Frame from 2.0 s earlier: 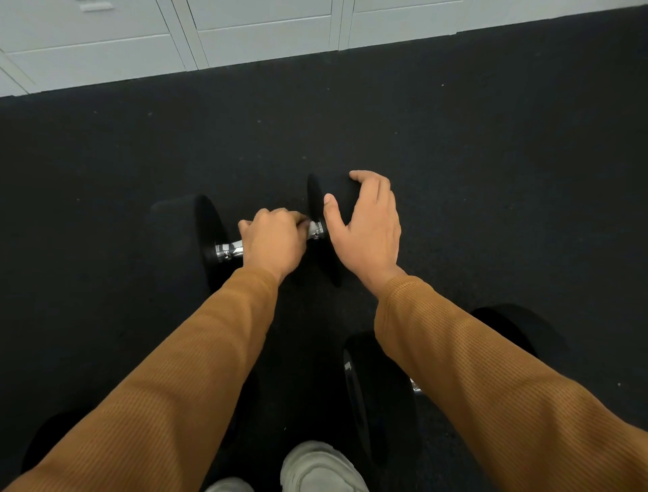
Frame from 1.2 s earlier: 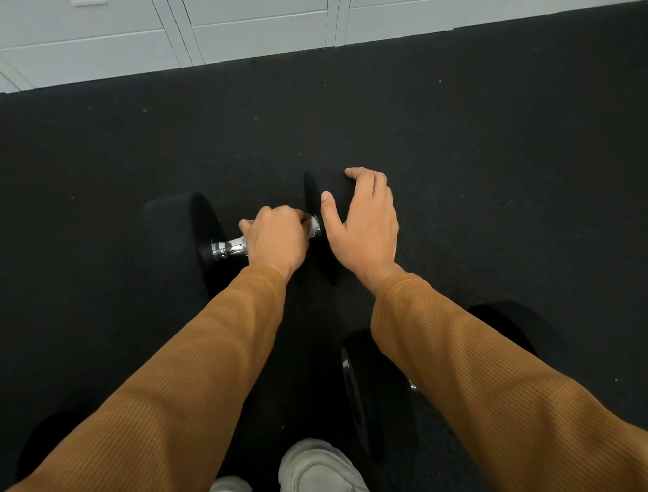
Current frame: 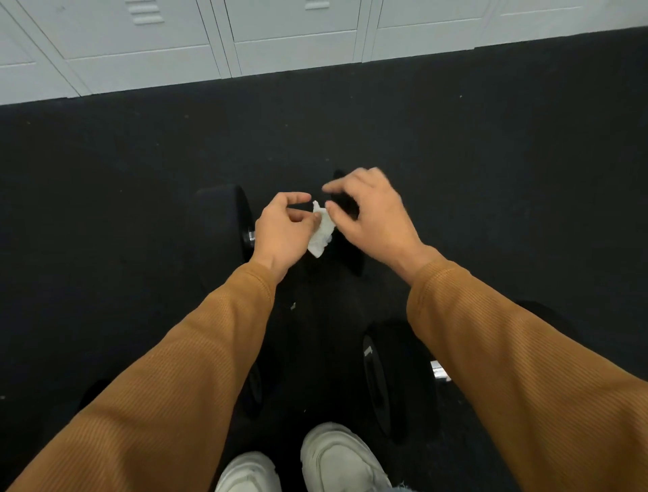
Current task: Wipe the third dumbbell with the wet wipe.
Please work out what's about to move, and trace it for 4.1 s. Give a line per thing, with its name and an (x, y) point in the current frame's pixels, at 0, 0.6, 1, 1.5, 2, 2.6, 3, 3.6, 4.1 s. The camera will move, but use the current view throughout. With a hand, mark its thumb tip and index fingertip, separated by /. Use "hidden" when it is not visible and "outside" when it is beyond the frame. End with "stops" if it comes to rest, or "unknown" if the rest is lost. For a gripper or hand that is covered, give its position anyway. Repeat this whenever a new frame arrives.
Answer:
white wet wipe: (321, 230) (316, 211) (317, 211) (319, 211) (320, 210) (304, 213) (289, 219) hidden hidden
left hand: (318, 212)/(309, 192) (296, 195)/(290, 185) (285, 204)/(294, 190) (269, 223)/(273, 212) (271, 219)/(268, 204) (248, 221)/(232, 173) (248, 221)/(227, 176) (239, 208)/(229, 180) (238, 208)/(228, 181)
right hand: (329, 201)/(326, 181) (300, 206)/(299, 193) (325, 213)/(316, 201) (315, 228)/(310, 216) (323, 228)/(320, 216) (311, 228)/(304, 215) (293, 227)/(287, 219) (270, 235)/(260, 222) (271, 236)/(254, 219)

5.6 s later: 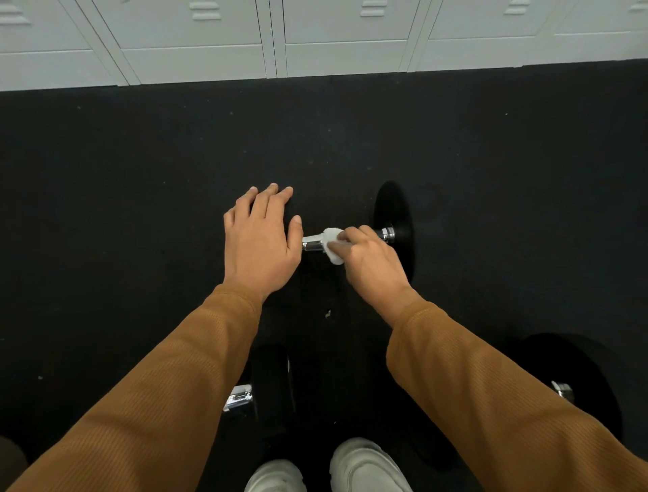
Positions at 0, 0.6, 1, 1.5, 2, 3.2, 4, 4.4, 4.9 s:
white wet wipe: (333, 244) (363, 228) (354, 228) (359, 230) hidden (315, 242) (322, 245) (339, 239) (347, 231)
right hand: (347, 255)/(328, 237) (375, 247)/(365, 224) (361, 251)/(352, 225) (370, 243)/(366, 218) (370, 231)/(363, 226) (327, 250)/(309, 231) (334, 256)/(313, 237) (356, 249)/(334, 232) (361, 241)/(347, 230)

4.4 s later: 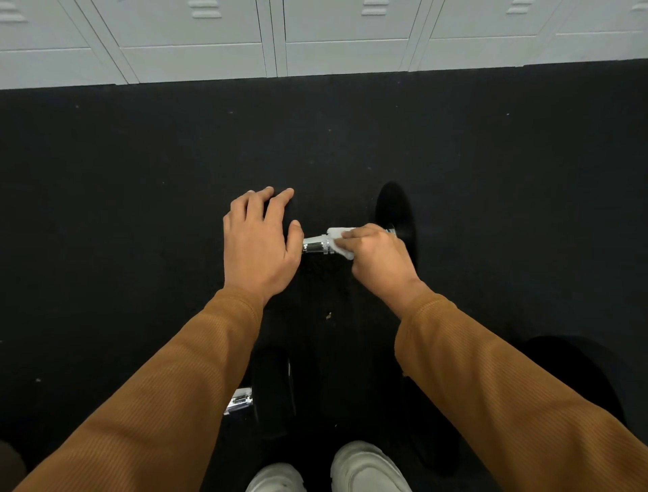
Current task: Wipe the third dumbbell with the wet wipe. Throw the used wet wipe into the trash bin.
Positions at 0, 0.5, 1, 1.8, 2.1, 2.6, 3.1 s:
white wet wipe: (340, 240) (348, 232) (323, 219) (15, 278) outside hidden hidden
left hand: (293, 219)/(282, 189) (293, 219)/(283, 187) (297, 225)/(286, 200) (40, 282)/(1, 282) outside unknown
right hand: (358, 251)/(335, 234) (363, 243)/(348, 232) (339, 224)/(322, 209) outside unknown

